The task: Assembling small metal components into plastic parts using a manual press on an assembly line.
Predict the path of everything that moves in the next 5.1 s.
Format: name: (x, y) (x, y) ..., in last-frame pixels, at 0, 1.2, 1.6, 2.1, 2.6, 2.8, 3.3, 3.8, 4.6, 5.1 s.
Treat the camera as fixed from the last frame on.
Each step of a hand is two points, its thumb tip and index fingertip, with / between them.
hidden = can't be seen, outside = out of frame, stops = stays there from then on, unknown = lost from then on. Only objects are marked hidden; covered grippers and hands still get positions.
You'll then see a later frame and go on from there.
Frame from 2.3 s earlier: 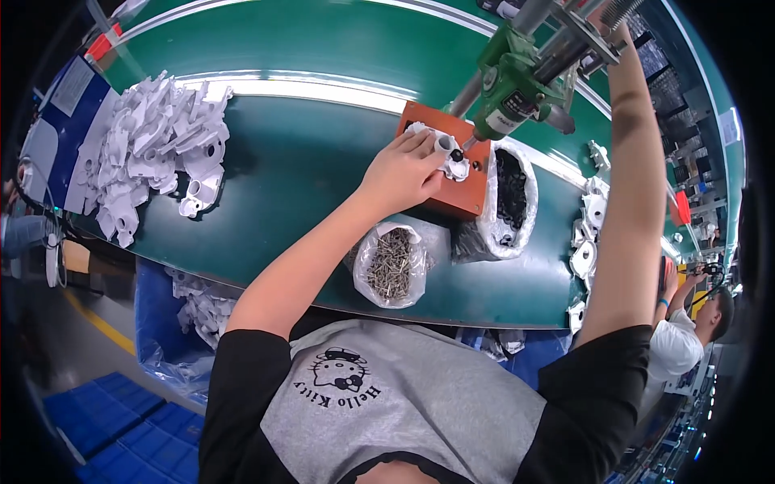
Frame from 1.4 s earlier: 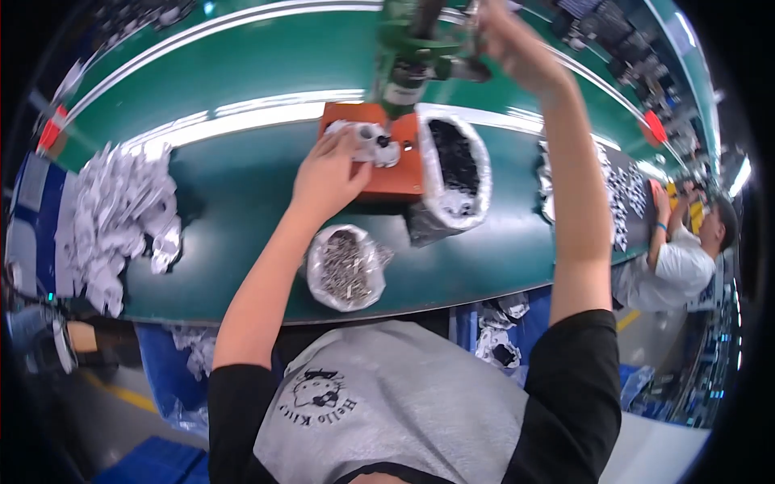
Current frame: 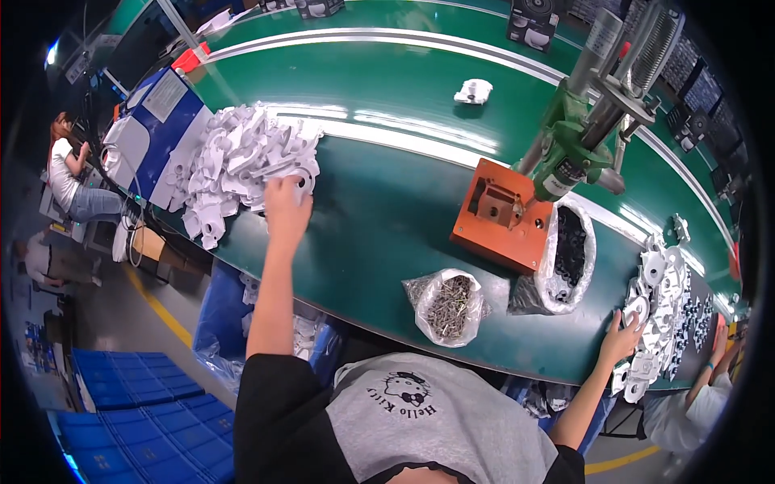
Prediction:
white plastic housing with tube: (297, 185) (476, 292) (495, 307) (494, 307) (495, 314) (495, 316) (491, 308) (496, 310) (510, 203) (509, 203)
white plastic plate with hole: (633, 313) (505, 316) (515, 302) (504, 311) (504, 313) (504, 316) (499, 309) (495, 322) (508, 211) (508, 211)
left hand: (308, 190)/(301, 178) (456, 307)/(464, 278) (488, 332)/(491, 304) (488, 326)/(489, 305) (489, 335)/(487, 313) (489, 337)/(490, 315) (488, 323)/(486, 302) (471, 323)/(491, 311) (499, 220)/(499, 215) (498, 219)/(499, 215)
right hand: (620, 314)/(636, 315) (537, 336)/(549, 268) (537, 282)/(530, 254) (519, 288)/(505, 265) (524, 283)/(506, 263) (525, 284)/(505, 267) (522, 279)/(500, 268) (521, 282)/(494, 273) (564, 297)/(564, 288) (581, 291)/(580, 281)

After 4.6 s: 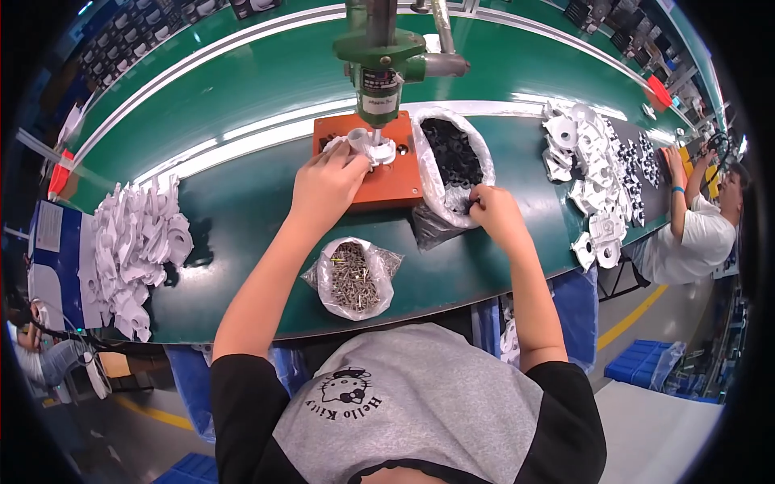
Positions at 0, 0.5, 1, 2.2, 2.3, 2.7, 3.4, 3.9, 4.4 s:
small black plastic cap: hidden (487, 190) (407, 139) (375, 150) stops
small metal pin: hidden hidden hidden hidden hidden (352, 257) (382, 149) stops
right hand: (477, 205)/(474, 196) (493, 191)/(486, 182) (415, 143)/(412, 135) (374, 255)/(368, 245) (368, 256)/(362, 246) (363, 259)/(360, 249) (395, 151)/(395, 147) (388, 143)/(395, 139) (381, 143)/(389, 129)

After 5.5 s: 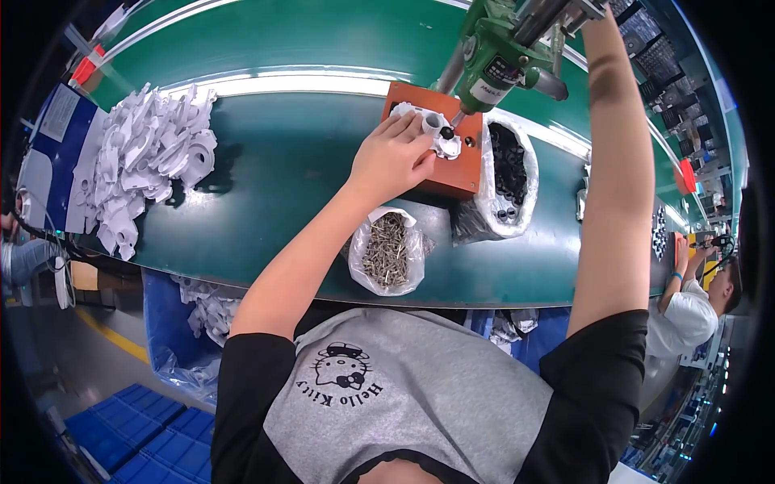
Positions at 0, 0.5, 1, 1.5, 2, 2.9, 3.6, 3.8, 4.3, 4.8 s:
metal press lever: (558, 42) (538, 147) (555, 33) (535, 35) stops
white plastic housing with tube: (431, 128) (412, 113) (428, 117) (444, 121) (433, 119) (291, 9) stops
white plastic plate with hole: (438, 142) (421, 126) (435, 130) (447, 133) (428, 136) (291, 10) stops
white plastic housing with tube: (200, 157) (200, 157) (200, 157) (200, 157) (200, 157) (200, 157) (189, 147) (226, 162) (262, 140) (388, 169)
white plastic plate with hole: hidden hidden hidden (574, 190) (567, 196) (561, 191) (565, 196) (567, 208) (554, 216) (479, 198)
white plastic plate with hole: hidden hidden hidden hidden hidden hidden hidden hidden (568, 194) (556, 210)
left hand: (427, 153)/(425, 140) (400, 151)/(396, 140) (406, 148)/(404, 136) (399, 147)/(382, 108) (429, 132)/(410, 103) (195, 177)/(175, 137) (192, 136)/(175, 138) (210, 135)/(226, 138) (239, 140)/(258, 130) (366, 194)/(369, 165)
right hand: outside (495, 305)/(519, 278) unknown

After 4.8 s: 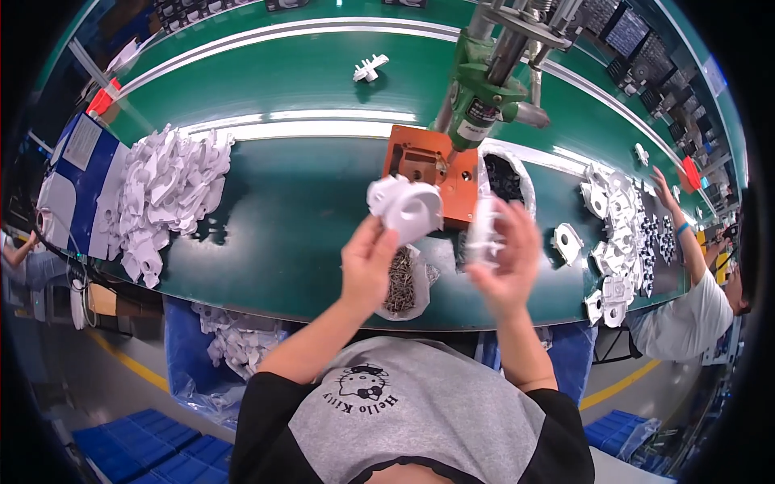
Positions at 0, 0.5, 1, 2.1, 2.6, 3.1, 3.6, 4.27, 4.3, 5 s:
white plastic housing with tube: (406, 208) (427, 223) (433, 226) (431, 167) stops
white plastic plate with hole: (484, 234) (446, 229) (445, 231) (438, 176) stops
small black plastic cap: hidden hidden hidden (502, 237) (497, 195) (448, 166) (443, 168) stops
left hand: (387, 229)/(392, 203) (416, 265)/(415, 223) (438, 279)/(422, 239) (415, 183)/(415, 175) (429, 199)/(418, 174) stops
right hand: (464, 266)/(506, 203) (425, 259)/(465, 196) (425, 261)/(457, 200) (501, 237)/(507, 239) (497, 202)/(499, 192) (450, 167)/(455, 159) (447, 187)/(444, 169) (408, 265)/(401, 256) stops

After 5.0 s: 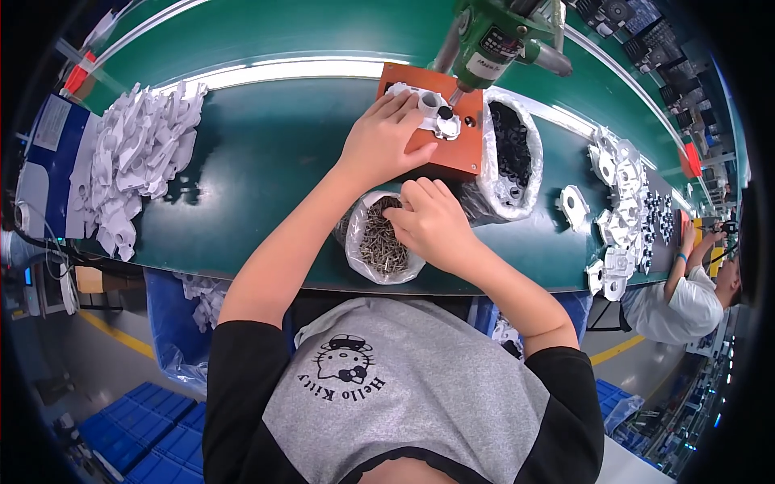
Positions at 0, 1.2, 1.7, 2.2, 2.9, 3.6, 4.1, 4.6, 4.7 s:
small metal pin: hidden (391, 222) (443, 154) (444, 148) (450, 143) (463, 110) (456, 107) stops
left hand: (429, 143)/(417, 112) (430, 142)/(417, 111) (441, 151)/(415, 111) (444, 161)/(415, 104) (442, 165)/(418, 104) (438, 155)/(414, 112) stops
right hand: (399, 224)/(392, 215) (402, 220)/(399, 216) (442, 159)/(443, 152) (445, 155)/(445, 150) (450, 150)/(450, 144) (471, 111)/(470, 107) (458, 107)/(459, 103) (449, 108)/(459, 101) (450, 108)/(461, 100)

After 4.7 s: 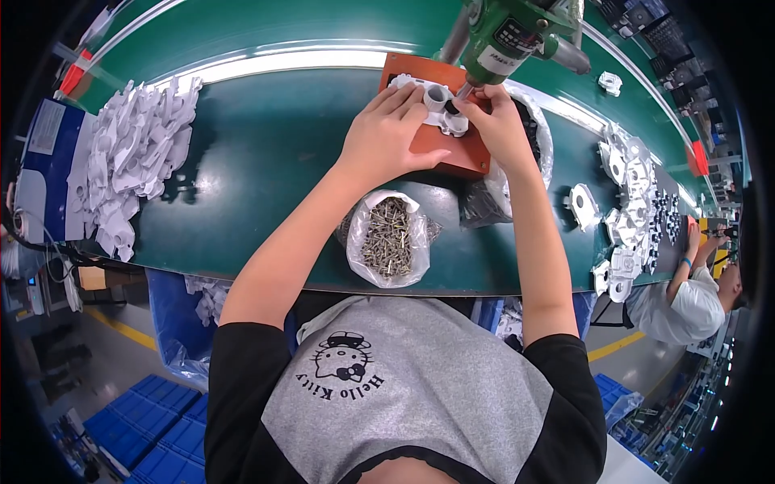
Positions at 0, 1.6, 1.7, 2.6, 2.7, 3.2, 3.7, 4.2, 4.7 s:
metal press lever: (578, 22) (670, 136) (588, 152) hidden hidden hidden hidden hidden hidden
white plastic housing with tube: (435, 102) (444, 108) (402, 111) (415, 113) (423, 113) (429, 91) (190, 118) (87, 51) (87, 51)
white plastic plate with hole: (446, 119) (457, 125) (417, 127) (431, 126) (435, 126) (423, 111) (182, 135) (61, 69) (61, 69)
white plastic plate with hole: (582, 206) (582, 206) (582, 206) (582, 206) (583, 201) (554, 216) (556, 212) (572, 221) (577, 218)
white plastic housing with tube: hidden (68, 283) (68, 283) (68, 283) (68, 283) (68, 283) (68, 283) (68, 283) (102, 235)
left hand: (441, 150)/(418, 107) (461, 169)/(459, 123) (435, 165)/(427, 121) (454, 139)/(436, 87) (444, 116)/(424, 71) (440, 106)/(432, 70) (295, 78)/(293, 90) (219, 118)/(197, 102) (138, 220)/(126, 214)
right hand: (456, 101)/(468, 93) (695, 180)/(693, 177) (525, 292)/(559, 270) (585, 161)/(593, 141) (558, 209)/(572, 189) (543, 227)/(553, 217) (559, 225)/(564, 216) (578, 227)/(585, 213) (595, 214)/(574, 194)

